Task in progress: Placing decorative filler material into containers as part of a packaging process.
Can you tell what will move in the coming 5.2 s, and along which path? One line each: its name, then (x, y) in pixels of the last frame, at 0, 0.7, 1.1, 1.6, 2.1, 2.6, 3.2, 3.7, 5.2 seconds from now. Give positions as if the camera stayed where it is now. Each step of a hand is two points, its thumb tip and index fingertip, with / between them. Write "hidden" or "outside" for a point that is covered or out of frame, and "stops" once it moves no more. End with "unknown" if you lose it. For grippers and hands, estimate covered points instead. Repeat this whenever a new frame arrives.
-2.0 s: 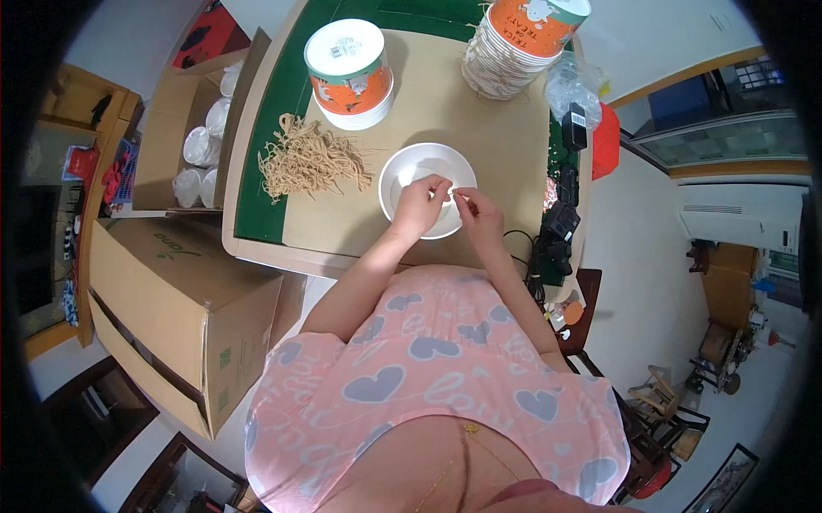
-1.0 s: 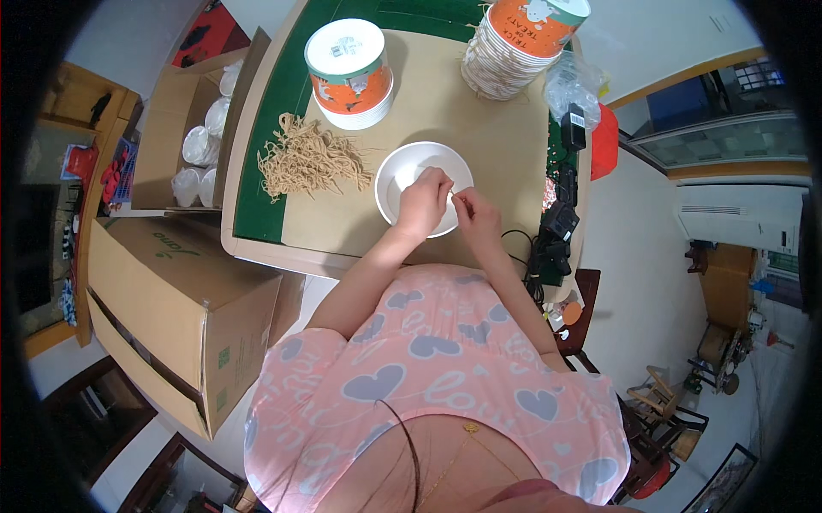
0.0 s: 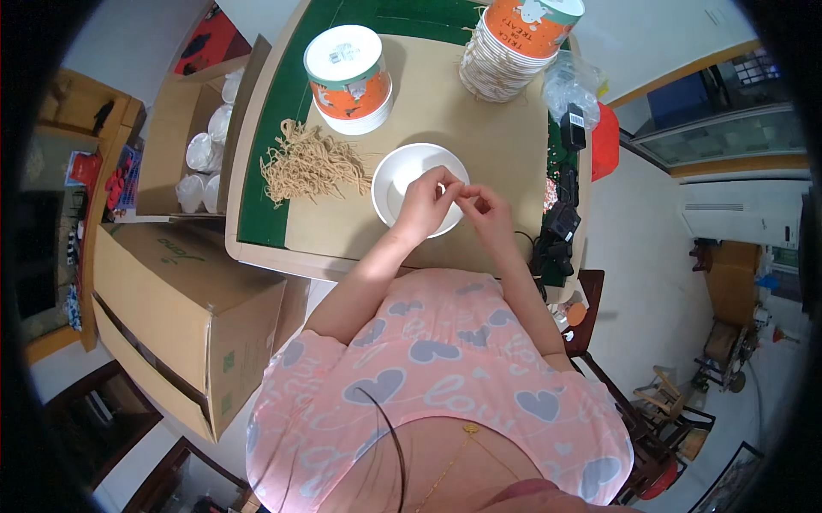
orange trick-or-treat paper bucket: (419, 187) (414, 186) (424, 178) (451, 191) (462, 171) (460, 163) (457, 167) (443, 152) (450, 157)
tan twine strand: (460, 194) (474, 208) (466, 200) (470, 192) (466, 163) (422, 191) (437, 168) (454, 172) (472, 178)
left hand: (458, 187)/(454, 187) (468, 208)/(464, 217) (454, 198)/(453, 208) (417, 233)/(416, 233) (448, 184)/(459, 190) (417, 200)/(427, 207) (453, 215)/(455, 203) (447, 175)/(451, 169) (469, 179)/(466, 180)
right hand: (459, 200)/(460, 196) (473, 213)/(475, 210) (475, 207)/(478, 206) (494, 169)/(492, 169) (485, 190)/(483, 177) (496, 215)/(486, 211) (488, 221)/(491, 212) (477, 188)/(475, 187) (475, 185)/(477, 185)

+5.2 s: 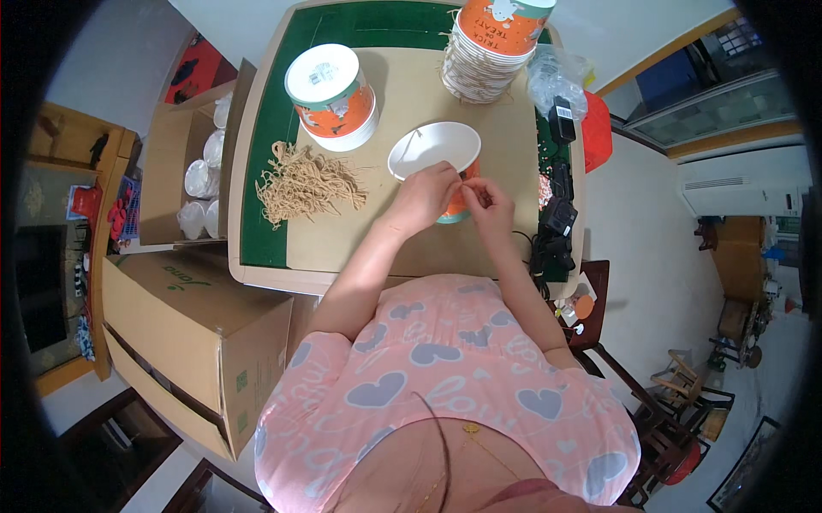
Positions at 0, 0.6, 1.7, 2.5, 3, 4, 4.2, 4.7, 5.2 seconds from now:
orange trick-or-treat paper bucket: (437, 164) (432, 165) (435, 176) (434, 188) (429, 187) stops
tan twine strand: (461, 183) (459, 185) (472, 210) (464, 202) (476, 199) (476, 200) (475, 196) (464, 195) (464, 203)
left hand: (457, 184)/(454, 186) (450, 188)/(457, 175) (466, 201)/(464, 200) (466, 209)/(464, 186) (475, 208)/(473, 207) (471, 206)/(469, 207) (468, 202)/(467, 199) (457, 183)/(457, 193) (462, 189)/(462, 203)
right hand: (465, 190)/(467, 189) (463, 189)/(468, 189) (475, 208)/(476, 206) (470, 204)/(472, 183) (478, 196)/(485, 181) (482, 197)/(483, 193) (483, 195)/(483, 191) (469, 198)/(473, 195) (473, 210)/(478, 209)

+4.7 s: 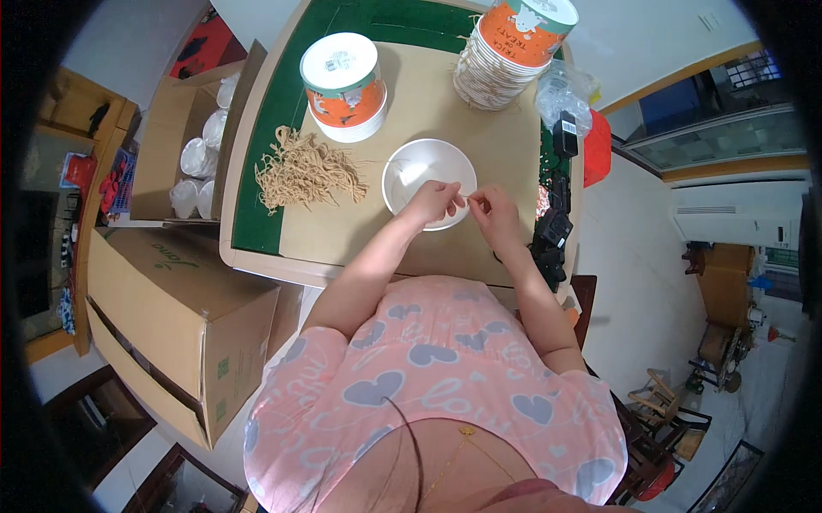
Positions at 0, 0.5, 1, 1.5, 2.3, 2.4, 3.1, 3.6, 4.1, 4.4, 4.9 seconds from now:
tan twine strand: (466, 199) (466, 206) (466, 208) (469, 208) (462, 205) (463, 206) (451, 204) (455, 203) (449, 201) stops
left hand: (460, 186)/(460, 196) (465, 193)/(463, 206) (462, 201)/(460, 206) (464, 218)/(462, 213) (458, 206)/(456, 203) (458, 209)/(457, 206) (444, 203)/(446, 199) (453, 209)/(454, 202) (444, 199)/(444, 193) (443, 193)/(442, 205) (442, 193)/(439, 199)
right hand: (471, 202)/(475, 200) (474, 214)/(480, 214) (469, 216)/(473, 214) (472, 208)/(470, 206) (467, 207)/(463, 209) (468, 206)/(463, 208) (459, 210)/(459, 192) (460, 208)/(465, 190) (453, 207)/(457, 203) stops

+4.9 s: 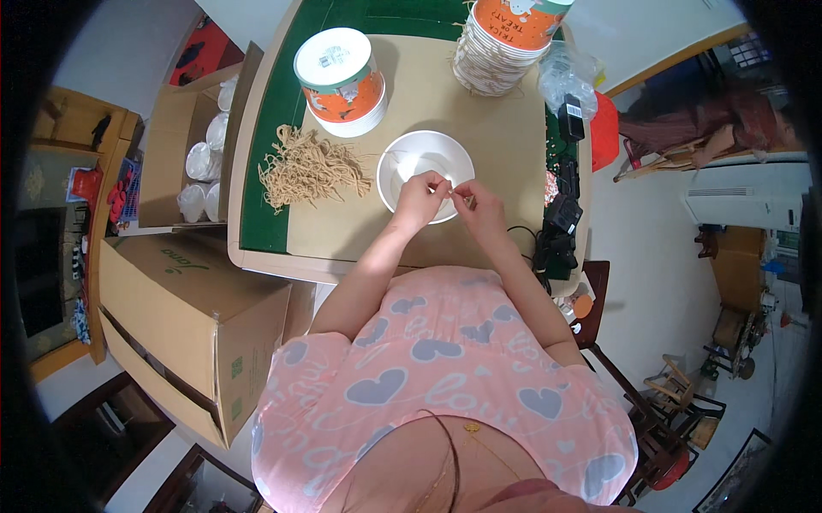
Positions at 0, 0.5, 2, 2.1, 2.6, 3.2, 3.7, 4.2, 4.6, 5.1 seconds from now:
orange trick-or-treat paper bucket: (425, 174) (425, 174) (430, 180) (429, 181) (439, 206) (459, 171) outside (535, 5) (525, 4) (525, 4)
tan twine strand: (451, 192) (452, 189) (476, 195) (478, 195) (444, 164) (460, 170) (542, 10) hidden hidden hidden
left hand: (446, 183)/(444, 189) (448, 178)/(450, 184) (472, 193)/(471, 203) (473, 193)/(472, 203) (402, 169)/(400, 163) (420, 159)/(417, 154) outside outside (430, 5)/outside (340, 94)/(339, 85)
right hand: (455, 198)/(458, 193) (460, 191)/(461, 189) (479, 197)/(481, 193) (479, 196)/(481, 192) (481, 178)/(484, 174) (508, 159)/(502, 164) outside (580, 10)/outside (535, 29)/(526, 8) (401, 144)/(378, 119)

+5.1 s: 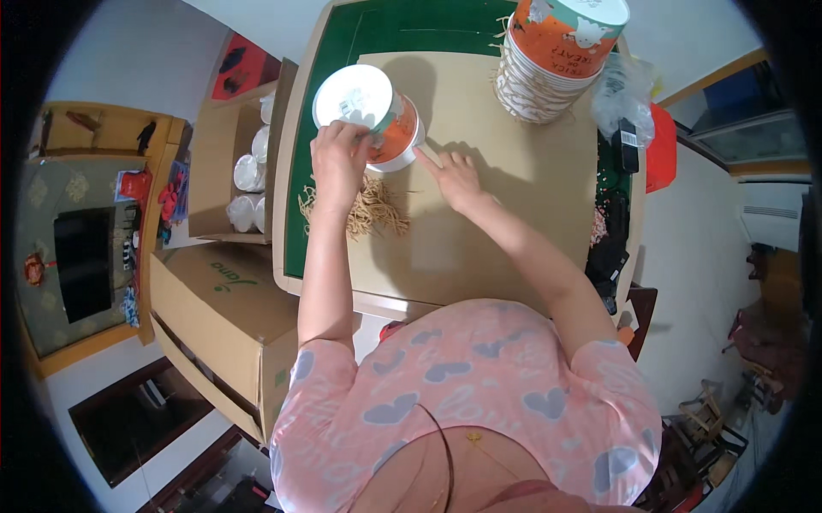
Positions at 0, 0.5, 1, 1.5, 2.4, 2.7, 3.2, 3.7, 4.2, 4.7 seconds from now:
orange trick-or-treat paper bucket: (365, 112) (366, 110) (367, 112) (368, 111) (353, 103) (366, 117) (491, 256) (483, 245) stops
left hand: (368, 141)/(365, 132) (368, 137)/(367, 132) (370, 137)/(368, 133) (374, 135)/(373, 131) (326, 108)/(322, 104) (253, 153)/(261, 147) (414, 253)/(418, 250) (392, 232)/(394, 230) (395, 243)/(396, 240) (368, 204)/(363, 207)
right hand: (443, 177)/(417, 151) (439, 178)/(417, 152) (442, 175)/(419, 151) (441, 174)/(419, 148) (432, 169)/(412, 151) (450, 168)/(445, 138) (532, 258)/(541, 236) (544, 257)/(551, 239) (545, 253)/(543, 241) (561, 256)/(560, 246)

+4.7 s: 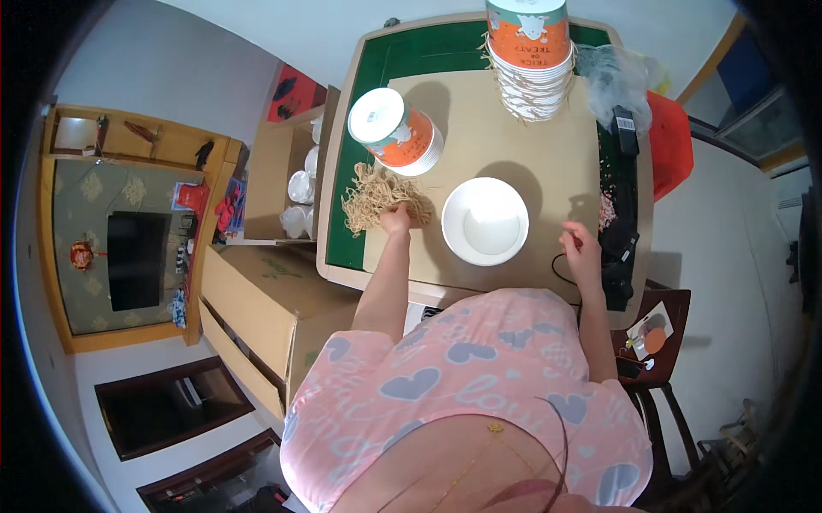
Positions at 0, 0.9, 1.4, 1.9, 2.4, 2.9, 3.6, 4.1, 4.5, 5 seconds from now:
orange trick-or-treat paper bucket: (484, 221) (484, 221) (484, 221) (484, 221) (484, 221) (484, 221) (501, 182) stops
tan twine strand: hidden hidden (375, 187) (303, 204) (487, 262) (501, 281) (495, 218) (504, 215) stops
left hand: (403, 205)/(398, 208) (418, 200)/(416, 195) (367, 188)/(367, 190) (254, 203)/(260, 203) (484, 270)/(485, 268) (468, 291)/(475, 285) (482, 218)/(486, 211) (489, 215)/(494, 207) (497, 219)/(505, 208) (500, 214)/(495, 215)
right hand: (566, 235)/(565, 226) (552, 234)/(550, 223) (556, 235)/(553, 226) (557, 235)/(551, 224) (492, 265)/(489, 263) (528, 246)/(527, 247) (500, 226)/(503, 229) (507, 222)/(508, 223) (510, 224)/(515, 225) (506, 225)/(512, 217)

